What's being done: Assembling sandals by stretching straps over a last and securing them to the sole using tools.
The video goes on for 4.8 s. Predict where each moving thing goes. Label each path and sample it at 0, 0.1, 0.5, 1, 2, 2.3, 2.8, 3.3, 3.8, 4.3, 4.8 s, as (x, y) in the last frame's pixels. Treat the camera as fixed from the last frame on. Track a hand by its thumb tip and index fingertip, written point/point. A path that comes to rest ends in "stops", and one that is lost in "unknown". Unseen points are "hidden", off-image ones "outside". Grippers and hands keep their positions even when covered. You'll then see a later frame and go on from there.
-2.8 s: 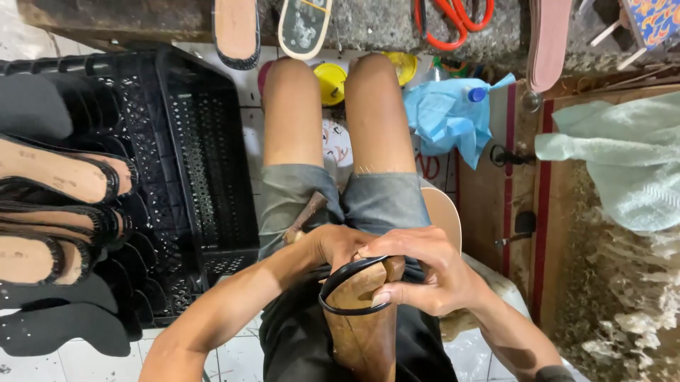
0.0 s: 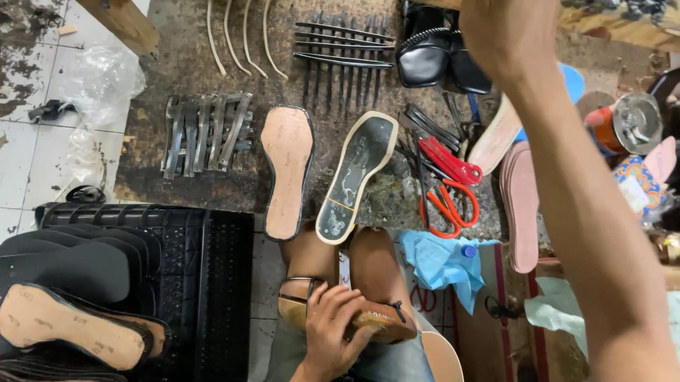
wooden shoe last with sandal insole: (348, 315) (351, 323) (359, 350) (359, 350) (359, 350) (353, 352) (373, 353) (374, 326) (371, 330) (372, 342) (375, 343)
short black toe strap: (308, 294) (308, 297) (308, 307) (308, 307) (308, 307) (307, 323) (349, 326) (402, 306) (405, 310) (410, 323) (410, 327)
thin black strap: hidden hidden (357, 341) outside outside outside outside outside (373, 358) (360, 349) (360, 348)
left hand: (372, 322)/(364, 303) (365, 318)/(358, 299) (350, 352)/(339, 318) outside/(377, 380) outside (341, 357)/(356, 354) (385, 371)/(350, 324) (344, 347)/(345, 307) (343, 347)/(342, 326) (348, 350)/(345, 342) (346, 349)/(346, 346)

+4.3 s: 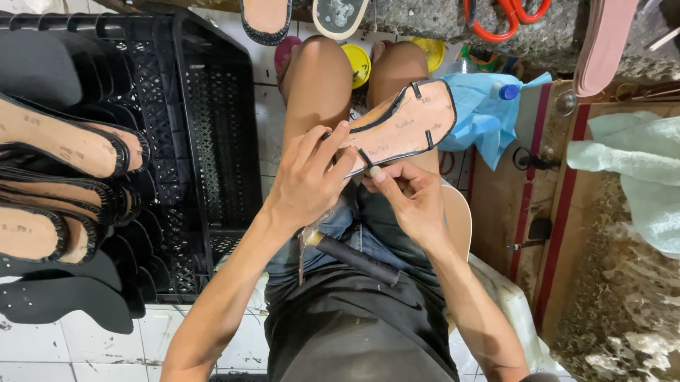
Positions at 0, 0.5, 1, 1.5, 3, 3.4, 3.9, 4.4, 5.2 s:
wooden shoe last with sandal insole: (380, 133) (384, 128) (390, 114) (384, 133) (411, 158) (386, 129) (377, 129) (371, 128) (374, 120)
short black toe strap: (429, 138) (430, 140) (431, 132) (410, 119) (433, 143) (429, 119) (429, 117) (430, 122) (416, 108)
thin black strap: (367, 160) (366, 160) (377, 165) (390, 198) (387, 165) (367, 146) (366, 147) (366, 143) (352, 127)
left hand: (352, 161)/(348, 151) (349, 156)/(349, 153) (347, 147)/(364, 141) (348, 181)/(336, 146) (368, 206)/(380, 169) (344, 169)/(370, 126) (340, 174)/(363, 115) (349, 170)/(363, 119) (354, 152)/(354, 109)
right hand: (374, 171)/(372, 173) (376, 168)/(371, 172) (384, 181)/(382, 190) (441, 235)/(432, 245) (391, 185)/(382, 199) (375, 178)/(372, 181) (372, 181)/(368, 191) (361, 179)/(356, 186) (350, 167)/(347, 172)

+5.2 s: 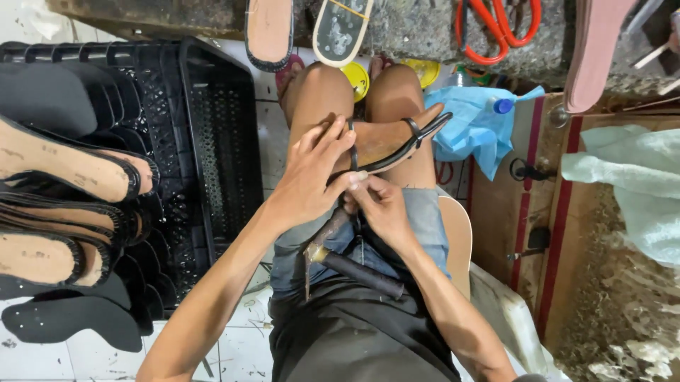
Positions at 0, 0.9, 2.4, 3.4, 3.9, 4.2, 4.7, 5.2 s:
wooden shoe last with sandal insole: (374, 145) (369, 119) (344, 181) (369, 149) (366, 140) (364, 136) (353, 122) (333, 146)
short black toe strap: (413, 129) (402, 112) (308, 151) (315, 123) (318, 108) (313, 105) (304, 98) (310, 124)
thin black strap: (353, 149) hidden (364, 200) hidden hidden hidden hidden (343, 146)
left hand: (355, 173)/(354, 133) (343, 159)/(343, 115) (316, 203)/(303, 161) (381, 169)/(377, 132) (380, 150)/(377, 115) (375, 144)/(368, 114) (349, 136)/(355, 110) (283, 122)/(300, 99)
right hand: (351, 186)/(349, 191) (347, 151)/(345, 122) (376, 259)/(399, 203) (401, 176)/(404, 136) outside unknown

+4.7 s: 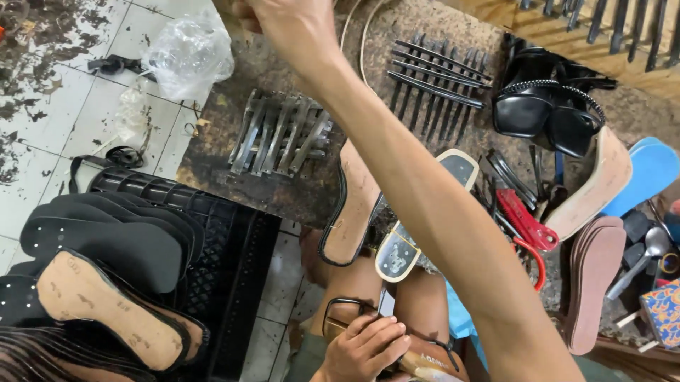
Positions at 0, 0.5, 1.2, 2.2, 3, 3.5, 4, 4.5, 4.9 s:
wooden shoe last with sandal insole: (402, 345) (386, 374) outside (415, 374) outside outside outside outside (423, 379)
short black toe strap: (361, 308) (368, 343) outside outside outside outside outside outside outside
thin black strap: hidden (397, 380) outside (352, 375) hidden hidden hidden hidden hidden
thin black strap: hidden (303, 169) outside outside outside outside outside outside outside
left hand: (407, 377)/(408, 339) (358, 359)/(370, 329) outside outside/(414, 358) outside/(407, 376) outside outside outside outside/(400, 376)
right hand: outside (343, 297)/(386, 317) outside outside outside outside outside outside outside

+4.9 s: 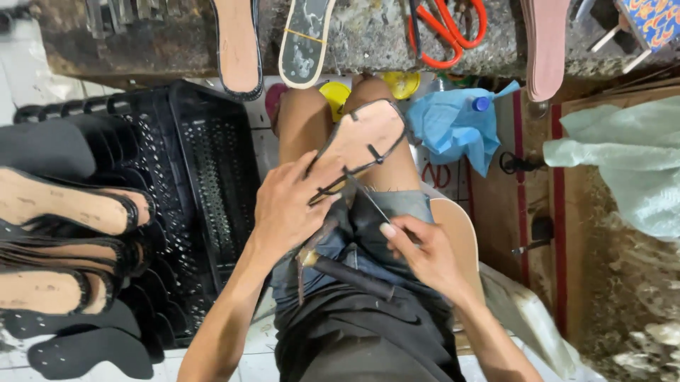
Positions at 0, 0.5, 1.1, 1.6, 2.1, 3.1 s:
wooden shoe last with sandal insole: (345, 154) (338, 204) (358, 197) (366, 171) (361, 158) (356, 158)
short black toe strap: (375, 154) (348, 173) (389, 166) (399, 161) (399, 145) (393, 140)
thin black strap: hidden (329, 234) (352, 200) (344, 163) (345, 161) (338, 162)
thin black strap: (369, 196) (352, 225) (360, 191) (357, 179) (360, 173) (350, 166)
left hand: (328, 195)/(330, 164) (328, 251)/(315, 191) (324, 189)/(328, 184) (327, 187)/(352, 164) (331, 192)/(342, 152) (326, 203)/(330, 142)
right hand: (388, 229)/(385, 234) (409, 250)/(403, 258) (368, 215)/(365, 227) (352, 200)/(348, 212) (350, 204)/(349, 211) (333, 189)/(334, 195)

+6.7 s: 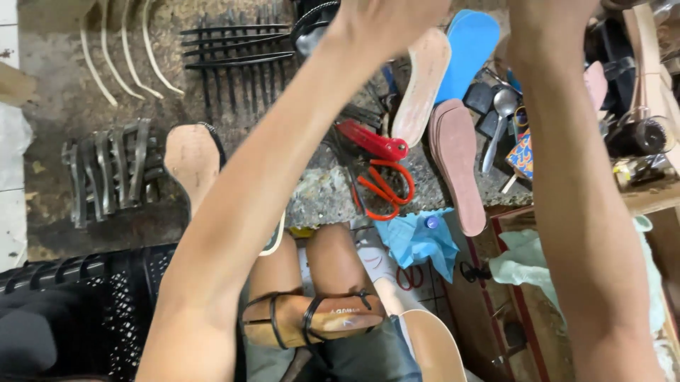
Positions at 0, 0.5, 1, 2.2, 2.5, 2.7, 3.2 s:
wooden shoe last with sandal insole: (313, 318) (313, 318) (313, 318) (308, 361) (313, 371) (319, 381) (335, 375)
short black toe strap: (274, 320) (274, 320) (274, 320) outside outside outside outside
thin black strap: (308, 318) (308, 318) (308, 318) (330, 365) (323, 351) (326, 359) (337, 354)
thin black strap: (314, 308) (314, 308) (314, 308) (323, 358) (293, 363) (303, 373) (320, 373)
braided black strap: hidden (459, 100) (426, 344) outside outside outside outside

